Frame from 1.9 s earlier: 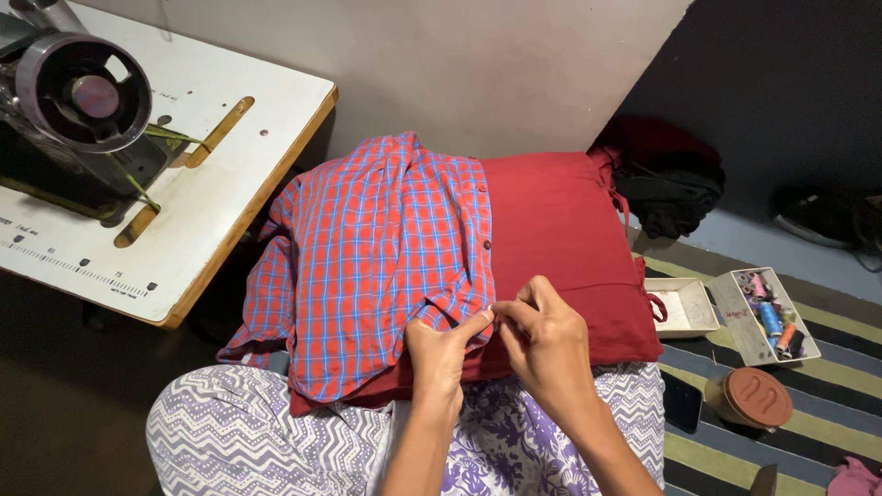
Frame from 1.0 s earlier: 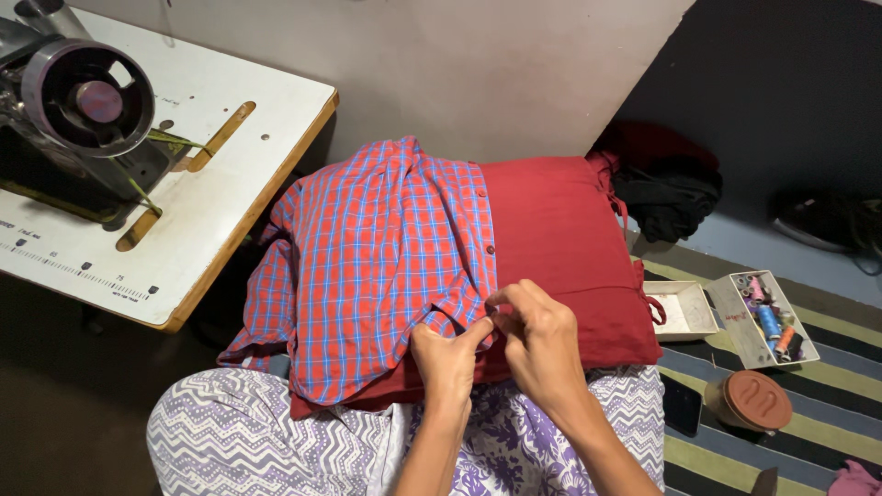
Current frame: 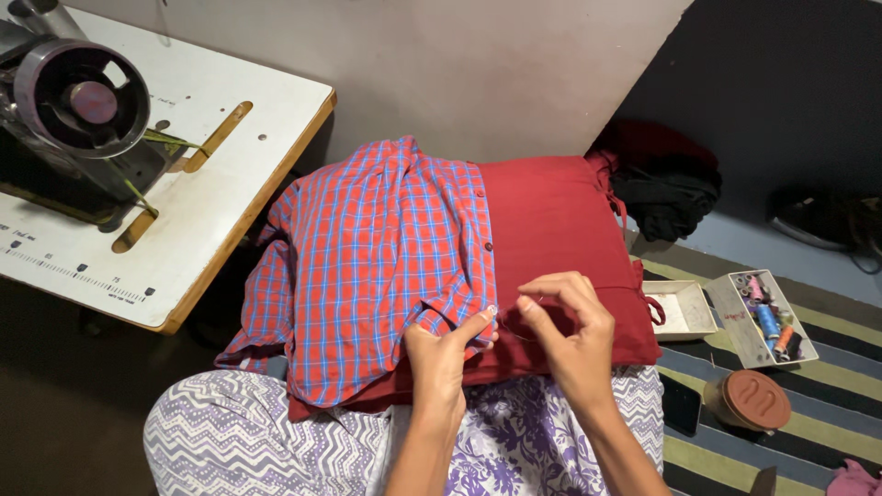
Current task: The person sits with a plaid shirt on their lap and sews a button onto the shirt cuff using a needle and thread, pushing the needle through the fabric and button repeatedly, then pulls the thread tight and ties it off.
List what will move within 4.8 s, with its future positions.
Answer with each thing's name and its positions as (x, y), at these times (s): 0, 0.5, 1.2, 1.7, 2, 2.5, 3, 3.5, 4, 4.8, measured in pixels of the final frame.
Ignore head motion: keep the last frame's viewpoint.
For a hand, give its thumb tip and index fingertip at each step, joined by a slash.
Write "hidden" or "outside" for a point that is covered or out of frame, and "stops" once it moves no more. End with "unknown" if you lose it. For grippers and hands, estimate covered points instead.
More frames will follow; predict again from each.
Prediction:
sewing needle with thread: (514, 302) (493, 307) (487, 332) (484, 346) (493, 321) (492, 320) (495, 324) (499, 342) (564, 323) (539, 310)
right hand: (523, 302)/(525, 293) (496, 308)/(502, 303) (536, 292)/(532, 286) (496, 351)/(484, 356) (500, 319)/(497, 288) (494, 317)/(495, 320) (498, 325)/(500, 329) (512, 341)/(509, 349) (573, 317)/(564, 324) (549, 309)/(541, 318)

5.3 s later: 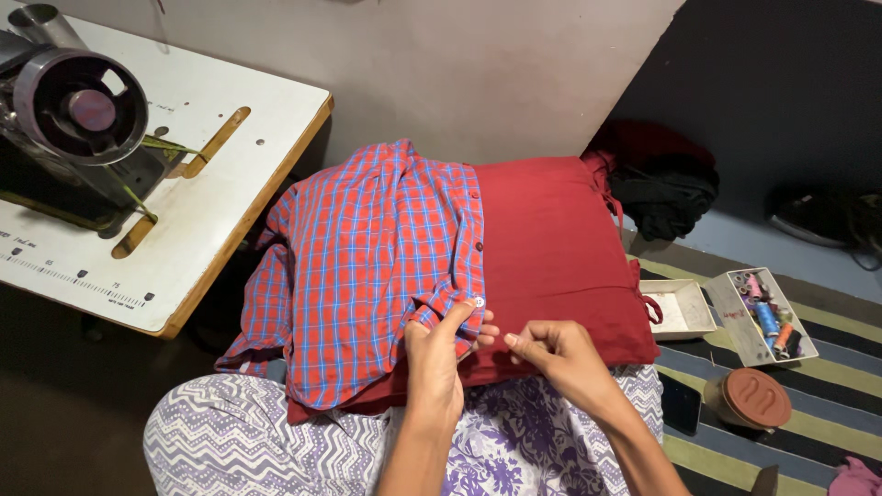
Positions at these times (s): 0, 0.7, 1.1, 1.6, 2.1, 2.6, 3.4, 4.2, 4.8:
sewing needle with thread: (504, 339) (551, 331) (549, 323) (558, 294) (497, 320) (492, 315) stops
right hand: (511, 338)/(521, 363) (556, 331)/(576, 345) (553, 322)/(567, 342) (571, 290)/(553, 292) (505, 320)/(501, 321) (494, 318)/(491, 316) stops

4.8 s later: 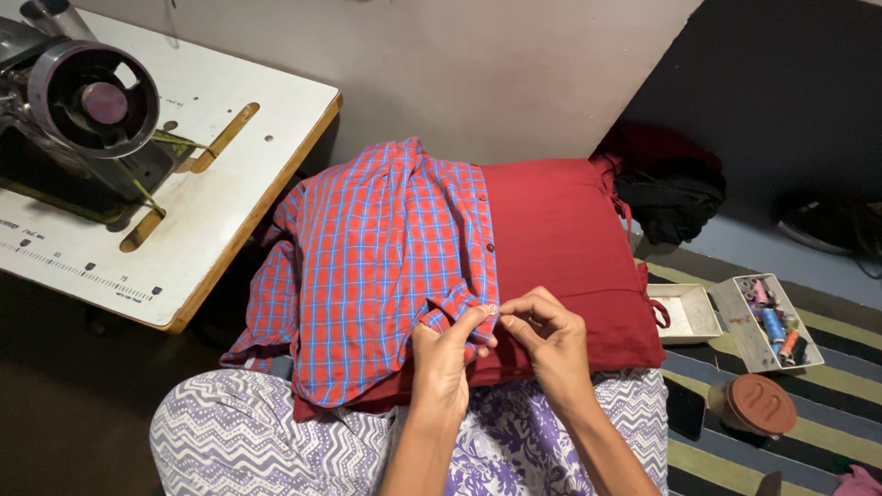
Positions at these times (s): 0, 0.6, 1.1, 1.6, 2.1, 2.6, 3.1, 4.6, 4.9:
sewing needle with thread: (499, 314) (499, 312) (507, 305) (495, 311) (491, 311) (492, 311) hidden (505, 308) (484, 324)
right hand: (503, 319)/(500, 315) (502, 315)/(503, 304) (515, 308)/(517, 293) (495, 320)/(498, 307) (495, 317)/(499, 312) (494, 313)/(501, 310) (550, 282)/(545, 285) (511, 307)/(512, 297) (489, 328)/(494, 324)

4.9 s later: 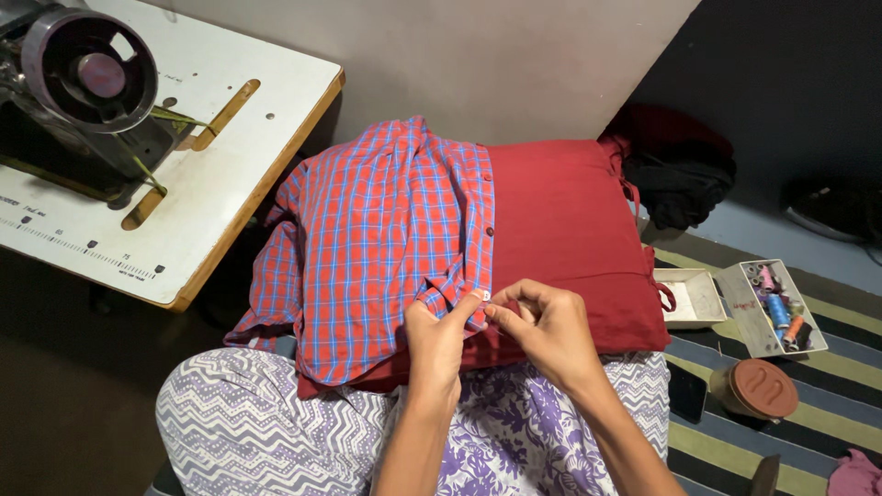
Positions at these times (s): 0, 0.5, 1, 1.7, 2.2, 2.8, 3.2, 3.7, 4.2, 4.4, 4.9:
sewing needle with thread: (487, 304) (520, 280) (555, 266) (577, 252) (522, 271) (537, 285) (536, 285) (533, 285) (528, 288) (523, 285) hidden
small white button: (485, 295) (483, 296) (485, 295) (479, 290) (496, 290) (521, 279) (523, 279) (526, 279) (523, 287) (520, 287) (522, 295)
left hand: (478, 292)/(475, 295) (479, 292)/(470, 299) (479, 291)/(471, 297) (468, 290)/(468, 293) (487, 288)/(473, 305) (509, 281)/(492, 286) (513, 282)/(495, 285) (519, 283)/(514, 288) (516, 296)/(506, 314) (512, 289)/(474, 312) (507, 302)/(513, 300)
right hand: (491, 308)/(497, 304) (527, 283)/(524, 287) (563, 267)/(561, 268) (589, 267)/(570, 247) (535, 274)/(532, 281) (551, 296)/(560, 300) (548, 298)/(556, 304) (547, 299)/(552, 302) (535, 297)/(542, 306) (531, 301)/(537, 307) (570, 270)/(545, 271)

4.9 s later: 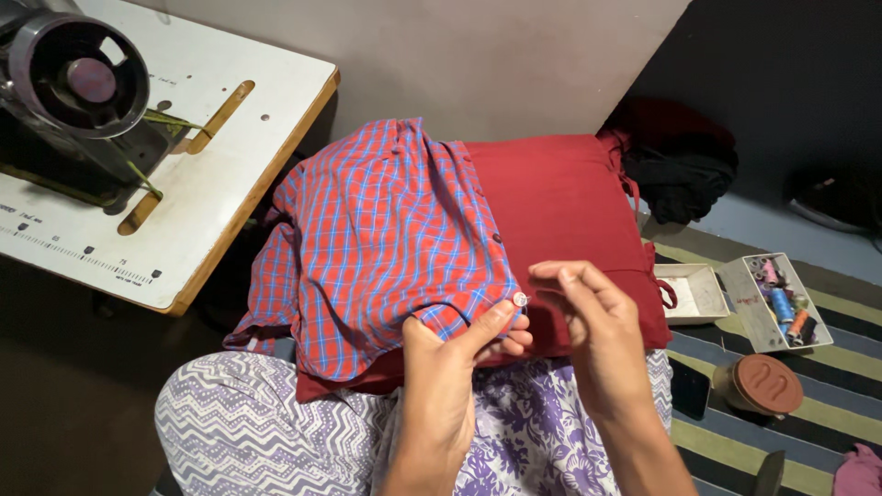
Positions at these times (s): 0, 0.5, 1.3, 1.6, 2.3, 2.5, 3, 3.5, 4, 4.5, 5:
red and blue plaid shirt: (387, 252) (399, 257) (421, 266) (418, 266) (407, 269) (405, 267) (402, 264) (397, 260) (394, 257) stops
sewing needle with thread: hidden hidden hidden hidden hidden hidden hidden hidden hidden (543, 265) (607, 257)
small white button: (520, 299) (568, 325) (637, 350) (609, 357) (589, 337) (557, 309) (552, 306) (544, 285) (530, 271) (515, 274) (516, 274)
left hand: (505, 306)/(511, 305) (555, 333)/(551, 327) (608, 358)/(574, 314) (590, 366)/(570, 329) (574, 343)/(553, 299) (540, 314)/(537, 294) (538, 311)/(538, 293) (527, 288)/(526, 275) (515, 275)/(509, 264) (500, 275)/(499, 269) (501, 280)/(505, 284)
right hand: (569, 273)/(544, 274) (561, 316)/(537, 301) (632, 293)/(604, 299) (608, 308)/(584, 305) (609, 286)/(610, 303) (595, 283)/(578, 287) (562, 319)/(552, 295) (546, 295)/(545, 286) (537, 279)/(537, 274) (570, 268)/(565, 275) (638, 267)/(623, 261)

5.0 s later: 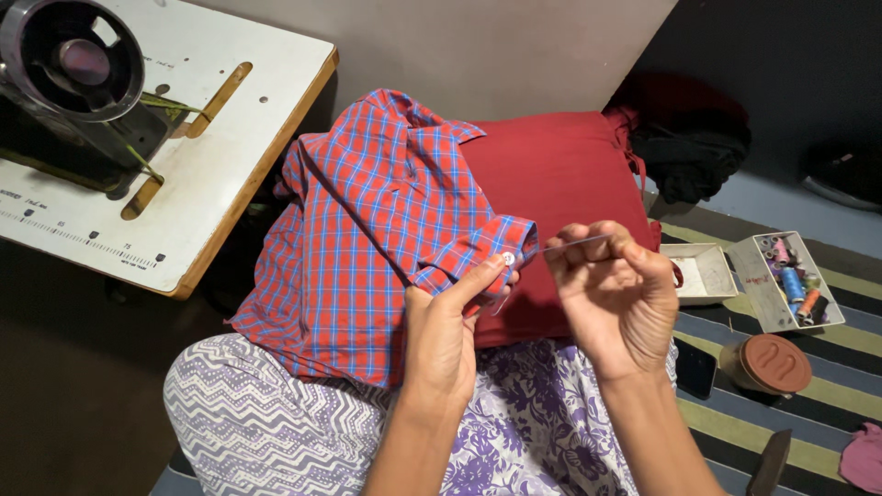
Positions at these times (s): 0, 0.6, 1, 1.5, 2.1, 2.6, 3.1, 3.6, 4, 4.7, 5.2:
sewing needle with thread: (601, 238) (553, 261) (496, 322) hidden hidden hidden hidden hidden hidden hidden hidden
small white button: (509, 258) (518, 254) (522, 254) (533, 266) (546, 280) (542, 282) (546, 285) stops
left hand: (493, 264)/(498, 268) (504, 258)/(513, 253) (507, 258)/(522, 253) (517, 271)/(512, 267) (533, 280)/(516, 287) (527, 282)/(511, 283) (531, 284)/(517, 281) (538, 290)/(531, 285) (533, 287)/(519, 282) (532, 290)/(523, 280) (531, 287)/(526, 283)
right hand: (633, 248)/(617, 243) (573, 261)/(561, 267) (496, 327)/(503, 324) (528, 293)/(511, 275) (537, 294)/(534, 290) (539, 294)/(538, 283) (539, 295)/(541, 282) (545, 292)/(542, 285) (540, 294)/(541, 283) stops

